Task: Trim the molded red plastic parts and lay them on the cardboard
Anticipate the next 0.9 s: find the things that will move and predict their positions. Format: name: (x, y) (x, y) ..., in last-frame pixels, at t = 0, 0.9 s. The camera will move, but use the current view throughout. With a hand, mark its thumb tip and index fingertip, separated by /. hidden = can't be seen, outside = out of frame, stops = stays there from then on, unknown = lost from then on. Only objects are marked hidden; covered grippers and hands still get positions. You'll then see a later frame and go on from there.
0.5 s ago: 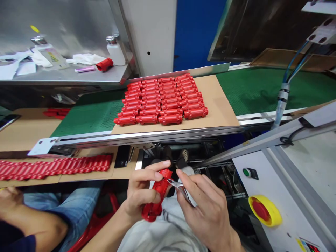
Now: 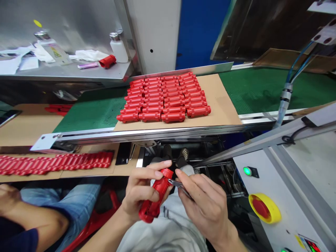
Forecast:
small metal cutting nippers: (178, 185) (192, 185)
right hand: (183, 185)/(177, 172) (194, 184)/(189, 169)

